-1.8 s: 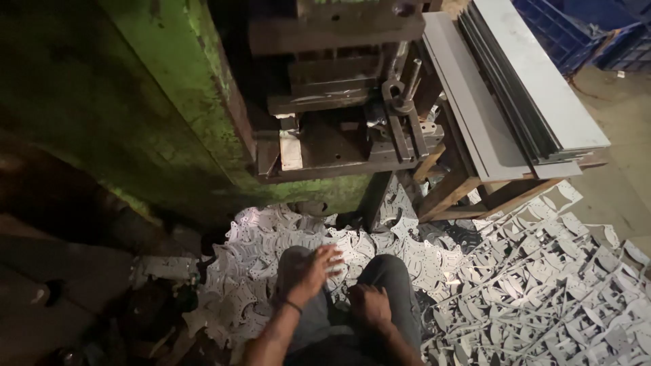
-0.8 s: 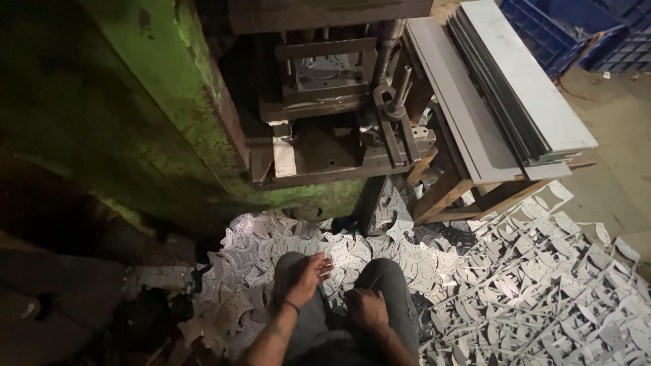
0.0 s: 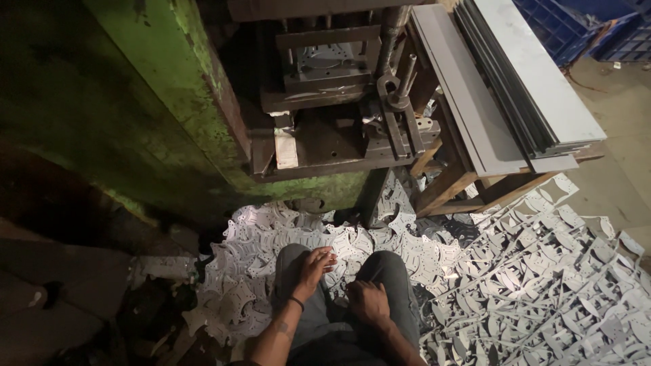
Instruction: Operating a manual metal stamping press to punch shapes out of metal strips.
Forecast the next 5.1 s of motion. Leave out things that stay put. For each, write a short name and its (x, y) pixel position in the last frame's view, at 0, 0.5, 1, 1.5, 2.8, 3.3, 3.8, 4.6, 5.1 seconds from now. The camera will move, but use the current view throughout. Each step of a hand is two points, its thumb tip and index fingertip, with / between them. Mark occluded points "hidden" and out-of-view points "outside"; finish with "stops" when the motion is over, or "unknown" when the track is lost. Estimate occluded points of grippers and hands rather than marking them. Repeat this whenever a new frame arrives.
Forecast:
gray punched metal strip: hidden hidden (327, 73) (326, 94) (334, 110) (334, 110) (341, 142) (341, 155) (339, 141)
left hand: (328, 254)/(331, 249) (325, 249)/(330, 246) (331, 142)/(342, 153) (326, 99)/(333, 119) (339, 148)/(346, 165) (341, 131)/(348, 154) (353, 206)/(362, 219) (356, 218)/(364, 231) (311, 136)/(324, 128)
right hand: (348, 293)/(349, 290) (345, 294)/(348, 289) (345, 290)/(346, 288) (340, 290)/(344, 288) (340, 288)/(346, 287) (341, 289)/(345, 286) (345, 287)/(348, 285) (382, 180)/(373, 169) (380, 152)/(383, 129)

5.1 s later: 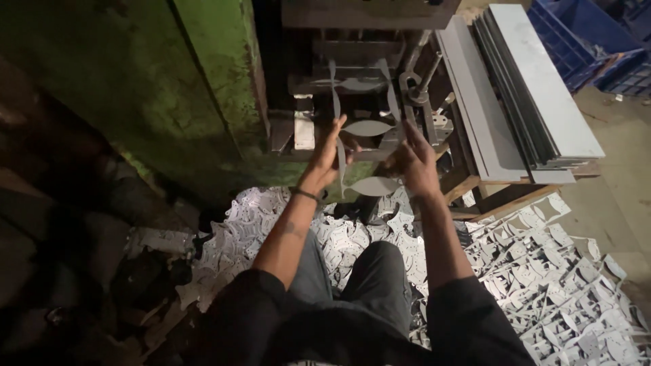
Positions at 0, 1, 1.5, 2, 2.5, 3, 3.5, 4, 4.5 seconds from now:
gray punched metal strip: (365, 127) (365, 156) (367, 157) (366, 158) (366, 158) (377, 148) (361, 183) (365, 188) (370, 192)
left hand: (336, 121)/(346, 116) (343, 187)/(354, 178) (344, 190)/(355, 181) (343, 189)/(355, 181) (343, 188)/(355, 180) (352, 173)/(348, 150) (341, 245)/(344, 222) (345, 246)/(350, 226) (348, 251)/(353, 230)
right hand: (404, 142)/(408, 121) (400, 219)/(401, 191) (400, 217)/(401, 193) (400, 218)/(402, 192) (398, 215)/(401, 191) (419, 201)/(427, 168) (403, 272)/(408, 239) (409, 276)/(413, 242) (409, 283)/(415, 251)

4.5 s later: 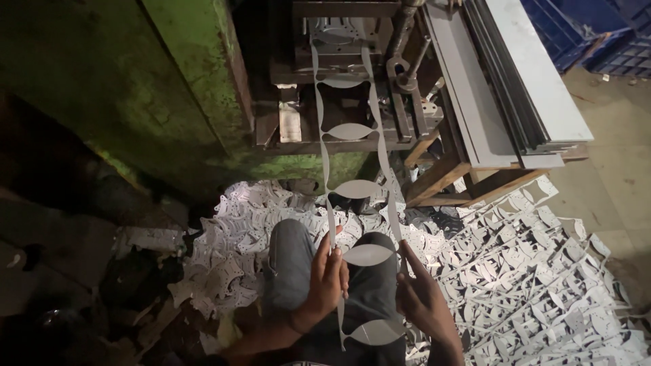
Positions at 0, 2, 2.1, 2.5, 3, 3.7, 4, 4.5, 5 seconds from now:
gray punched metal strip: (356, 187) hidden outside outside hidden hidden hidden hidden hidden
left hand: (336, 248)/(341, 227) (306, 257)/(308, 247) (303, 257)/(306, 247) (300, 256)/(305, 249) (303, 272)/(306, 266) (305, 274)/(312, 268) (306, 272)/(315, 267) (306, 265)/(315, 261) (313, 255)/(317, 251)

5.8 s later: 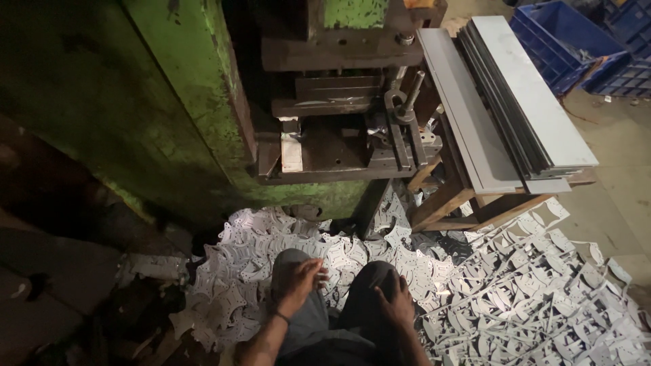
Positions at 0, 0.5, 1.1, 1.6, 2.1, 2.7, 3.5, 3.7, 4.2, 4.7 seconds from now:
gray punched metal strip: (341, 81) (341, 81) (341, 115) (343, 106) (346, 120) (353, 125) (349, 159) (353, 162) (369, 161) (358, 180)
left hand: (318, 262)/(323, 261) (345, 158)/(352, 173) (336, 116)/(348, 132) (339, 119)/(351, 138) (346, 158)/(357, 172) (350, 145)/(358, 162) (352, 216)/(363, 230) (352, 217)/(362, 232) (373, 208)/(385, 223) (368, 278)/(380, 293)

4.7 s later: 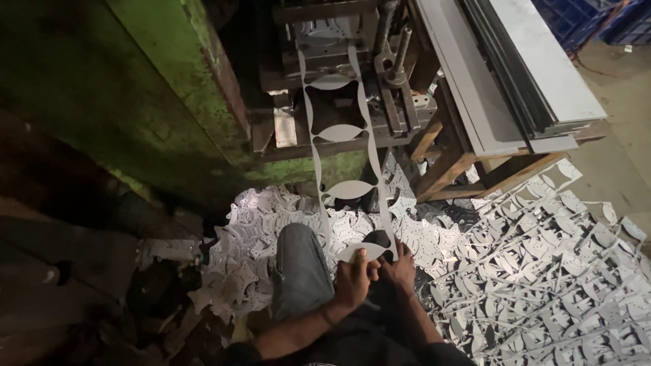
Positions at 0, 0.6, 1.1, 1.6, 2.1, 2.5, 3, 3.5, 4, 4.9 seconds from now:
gray punched metal strip: (342, 147) (343, 147) (352, 151) (351, 159) (353, 133) (351, 148) (346, 175) (351, 175) stops
left hand: (362, 250)/(375, 264) (365, 256)/(376, 269) (374, 265)/(377, 279) (196, 259)/(200, 267) (162, 319)/(168, 307) (217, 254)/(208, 216) (322, 216)/(345, 201) (331, 220)/(346, 206) (332, 224)/(347, 208) (333, 225)/(347, 208)
right hand: (377, 257)/(397, 236) (410, 227)/(397, 222) (390, 210)/(384, 197) (394, 209)/(392, 190) (399, 191)/(399, 171) (407, 193)/(407, 170) (399, 261)/(402, 238) (403, 262)/(405, 240) (408, 264)/(408, 241) (408, 221)/(401, 202)

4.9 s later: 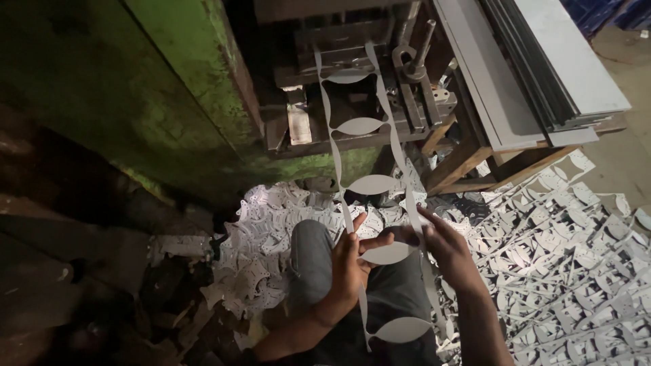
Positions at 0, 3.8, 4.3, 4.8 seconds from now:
right hand: (428, 231)/(419, 211) (473, 338)/(473, 339) unknown

